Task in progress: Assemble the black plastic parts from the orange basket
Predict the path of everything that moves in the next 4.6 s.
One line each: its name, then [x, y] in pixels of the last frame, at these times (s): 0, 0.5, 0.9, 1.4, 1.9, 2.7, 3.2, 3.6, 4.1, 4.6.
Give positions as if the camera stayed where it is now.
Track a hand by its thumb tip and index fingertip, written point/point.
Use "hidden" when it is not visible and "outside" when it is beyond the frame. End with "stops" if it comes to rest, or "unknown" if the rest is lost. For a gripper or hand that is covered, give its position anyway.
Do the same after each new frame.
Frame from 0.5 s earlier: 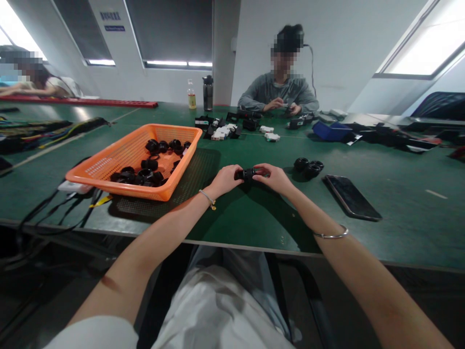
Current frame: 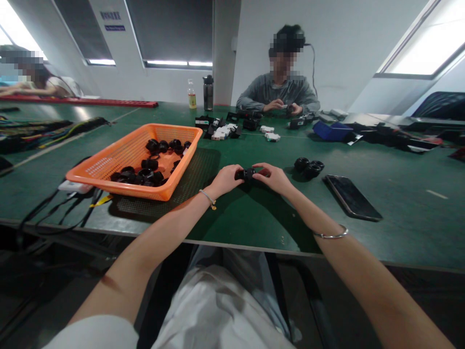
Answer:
left hand: [242, 181]/[243, 176] [242, 181]/[242, 176] [243, 181]/[242, 176] [242, 181]/[242, 176] [242, 181]/[242, 176] [242, 181]/[243, 176] [242, 181]/[242, 177] [242, 181]/[242, 176] [249, 176]/[247, 168] [250, 176]/[247, 170]

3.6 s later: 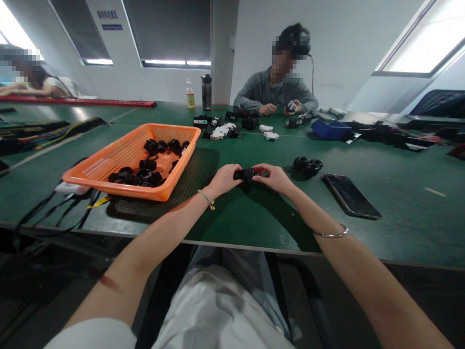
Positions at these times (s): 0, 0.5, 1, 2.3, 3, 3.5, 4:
black plastic threaded fitting: [247, 174] [251, 169] [251, 169] [252, 168] [249, 168] [251, 169] [253, 166]
left hand: [241, 180]/[241, 176] [247, 175]/[246, 167] [249, 175]/[246, 169] [251, 175]/[249, 171] [250, 177]/[248, 166] [249, 169]/[248, 173] [249, 168]/[249, 168]
right hand: [252, 178]/[250, 171] [253, 175]/[248, 164] [252, 174]/[247, 165] [252, 174]/[249, 166] [250, 171]/[248, 168] [250, 175]/[245, 162] [250, 172]/[247, 164]

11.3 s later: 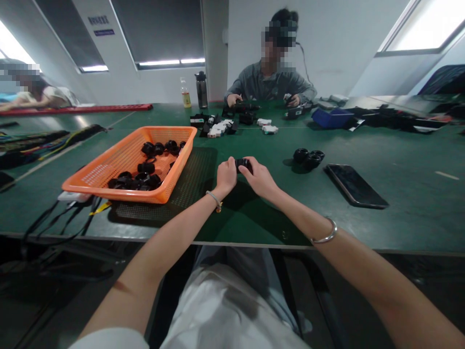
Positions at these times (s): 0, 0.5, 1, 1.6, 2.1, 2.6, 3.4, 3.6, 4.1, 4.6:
black plastic threaded fitting: [243, 166] [292, 151] [303, 151] stops
black plastic threaded fitting: [146, 169] [146, 169] [146, 169] [146, 169] [146, 169] [144, 169] [141, 170] [155, 145] [243, 165] [244, 171]
left hand: [231, 157]/[239, 170] [242, 167]/[243, 169] [242, 168]/[244, 172] [247, 162]/[244, 157] unknown
right hand: [240, 167]/[239, 162] [283, 155]/[291, 152] [296, 157]/[301, 153] [296, 156]/[304, 148] [282, 157]/[281, 151] [278, 159]/[277, 156] [276, 162]/[276, 160] [273, 160]/[272, 158] [252, 162]/[246, 175] [248, 178]/[244, 165]

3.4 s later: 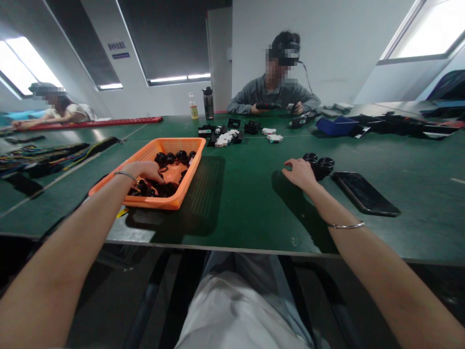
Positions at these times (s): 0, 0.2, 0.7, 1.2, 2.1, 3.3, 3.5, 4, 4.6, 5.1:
black plastic threaded fitting: [155, 178] [169, 156] [251, 173] [251, 178] stops
left hand: [163, 184]/[155, 181] [176, 162]/[170, 164] [253, 182]/[258, 170] [249, 185]/[246, 177] [248, 188]/[246, 182] stops
right hand: [282, 170]/[282, 168] [279, 168]/[278, 166] [259, 170]/[253, 183] [255, 186]/[250, 173] [259, 187]/[252, 173] stops

